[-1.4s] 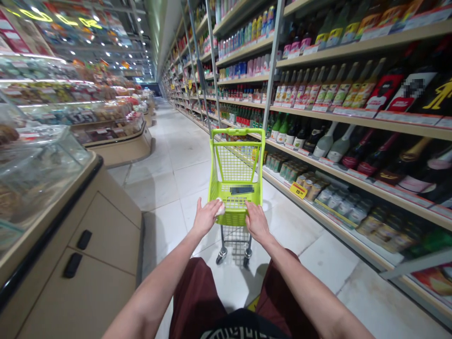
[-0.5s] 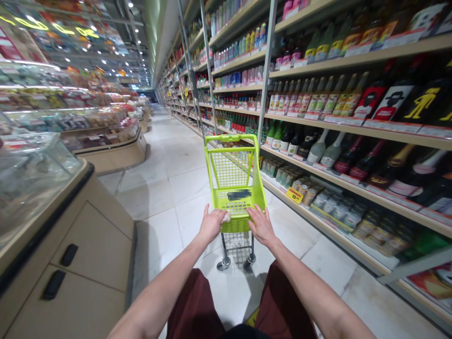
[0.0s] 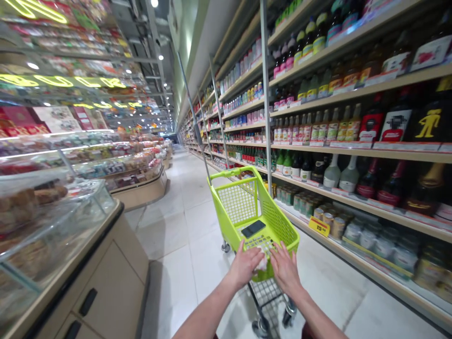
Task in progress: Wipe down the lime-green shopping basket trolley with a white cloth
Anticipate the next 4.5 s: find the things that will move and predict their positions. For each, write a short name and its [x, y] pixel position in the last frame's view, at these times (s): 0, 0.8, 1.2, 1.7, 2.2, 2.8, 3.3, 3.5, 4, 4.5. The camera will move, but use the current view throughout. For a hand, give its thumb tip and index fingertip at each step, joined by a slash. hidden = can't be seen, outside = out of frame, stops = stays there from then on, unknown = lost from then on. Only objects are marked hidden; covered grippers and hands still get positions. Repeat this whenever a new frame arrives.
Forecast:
lime-green shopping trolley: [251, 226] [255, 229] [253, 227] [255, 224] [258, 228] [260, 228] [262, 228] [262, 225] [269, 223] [272, 226]
white cloth: [262, 262] [267, 250] [258, 240] [258, 235] [229, 214] [238, 217] [236, 217] [253, 225] [249, 220] [254, 219]
left hand: [260, 267]/[265, 256] [264, 253]/[271, 246] [254, 243]/[261, 238] [257, 242]/[263, 236] [228, 218]/[232, 212] [236, 220]/[240, 215] [233, 220]/[238, 214] [250, 228]/[256, 223] [244, 226]/[251, 218] [250, 223]/[256, 218]
right hand: [275, 256]/[270, 249] [288, 253]/[284, 248] [281, 264]/[278, 264] [276, 256]/[274, 240] [290, 259]/[284, 241] [295, 259]/[288, 241] [298, 260]/[290, 242] [300, 260]/[291, 241] [303, 258]/[295, 240] [314, 259]/[305, 239]

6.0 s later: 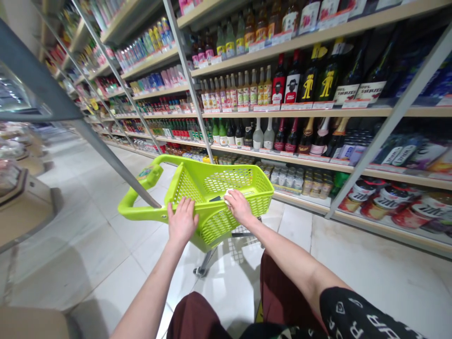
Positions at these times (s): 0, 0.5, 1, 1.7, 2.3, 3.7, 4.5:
white cloth: [229, 194] [259, 191] [268, 188] [260, 192] [266, 192] [238, 194] [200, 202]
right hand: [229, 204]/[223, 198] [260, 196]/[257, 192] [270, 195]/[266, 189] [263, 200]/[257, 192] [271, 199]/[264, 189] [243, 202]/[234, 194] [207, 209]/[195, 201]

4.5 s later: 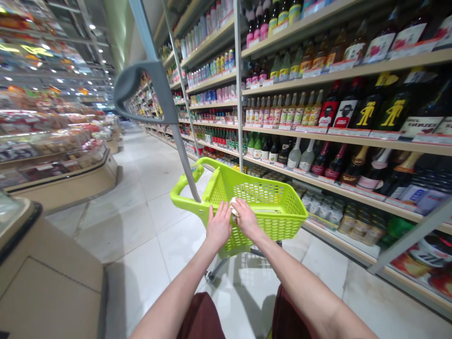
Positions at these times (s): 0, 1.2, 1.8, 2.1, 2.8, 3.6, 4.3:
lime-green shopping trolley: [244, 207] [238, 215] [240, 211] [241, 209] stops
white cloth: [234, 206] [170, 161] [181, 181] [210, 207] [193, 225] [204, 223] [216, 233]
left hand: [230, 223]/[232, 208] [183, 216]/[181, 198] [184, 217]/[182, 198] [186, 224]/[184, 203] [197, 234]/[200, 231] [195, 248]/[195, 236] [201, 251]/[201, 237]
right hand: [238, 214]/[230, 204] [180, 175]/[171, 174] [189, 193]/[178, 191] [201, 225]/[194, 224] [200, 231]/[187, 221] [205, 241]/[201, 239] [215, 247]/[212, 246]

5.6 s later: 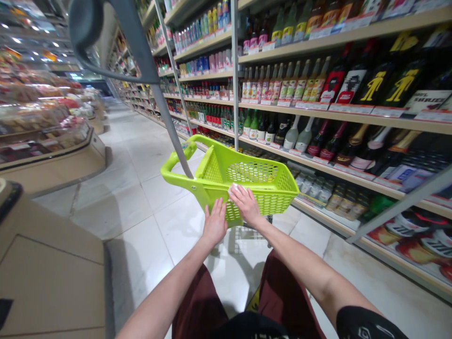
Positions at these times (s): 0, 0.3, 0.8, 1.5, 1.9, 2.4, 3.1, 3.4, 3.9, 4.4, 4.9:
white cloth: [234, 190] [243, 200] [255, 198] [271, 207] [280, 201] [289, 197] [274, 200] [272, 188] [258, 192] [245, 195] [237, 195]
left hand: [224, 222]/[226, 204] [232, 221]/[236, 203] [244, 220]/[248, 204] [260, 222]/[267, 208] [270, 219]/[277, 207] [275, 215]/[281, 204] unknown
right hand: [238, 204]/[229, 197] [244, 213]/[237, 206] [260, 209]/[252, 200] [274, 218]/[266, 210] [284, 213]/[277, 202] [294, 208]/[289, 195] [276, 214]/[268, 203] [276, 203]/[269, 191] [262, 204]/[255, 194] [251, 206]/[243, 197] [241, 207]/[233, 199]

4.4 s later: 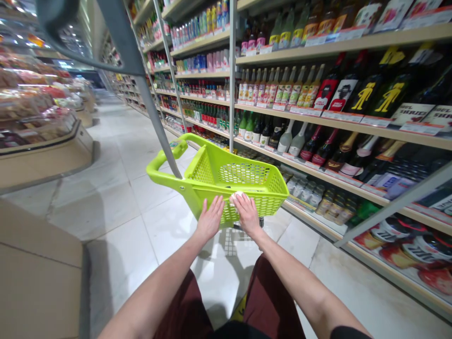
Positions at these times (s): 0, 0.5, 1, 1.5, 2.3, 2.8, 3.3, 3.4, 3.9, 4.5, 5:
white cloth: [235, 198] [227, 198] [216, 189] [250, 188] [238, 188] [265, 189] [245, 187] [249, 185] [208, 179] [214, 186] [185, 132]
left hand: [218, 216]/[225, 202] [213, 218]/[220, 203] [203, 205]/[207, 186] [206, 203]/[207, 185] [204, 207]/[206, 187] [206, 206]/[207, 187] [181, 198]/[181, 179] [177, 194]/[175, 177] [186, 192]/[189, 182] [187, 190]/[184, 183] [193, 195]/[190, 185]
right hand: [240, 210]/[233, 200] [231, 211]/[222, 201] [220, 204]/[213, 193] [254, 194]/[247, 188] [237, 197]/[231, 191] [263, 196]/[257, 191] [244, 195]/[238, 189] [251, 195]/[244, 188] [204, 192]/[197, 183] [218, 189]/[209, 180] [184, 156]/[172, 150]

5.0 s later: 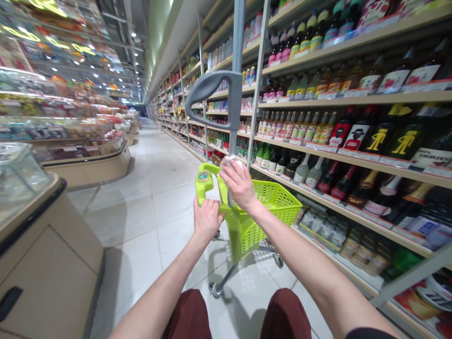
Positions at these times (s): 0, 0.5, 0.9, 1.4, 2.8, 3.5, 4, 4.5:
lime-green shopping trolley: [247, 209] [245, 208] [244, 207] [243, 203] [243, 202] [237, 200] [235, 206] [236, 211]
white cloth: [230, 163] [222, 211] [237, 210] [248, 233] [239, 219] [228, 203] [251, 208] [268, 203]
left hand: [224, 212]/[222, 203] [213, 211]/[216, 201] [226, 215]/[225, 205] [237, 217]/[237, 207] [225, 237]/[237, 223] [225, 214]/[226, 206] [236, 220]/[226, 199] [231, 213]/[225, 196]
right hand: [226, 180]/[218, 174] [223, 217]/[216, 206] [238, 226]/[232, 214] [250, 235]/[252, 221] [234, 230]/[238, 217] [231, 214]/[222, 202] [258, 217]/[245, 202] [270, 211]/[264, 199]

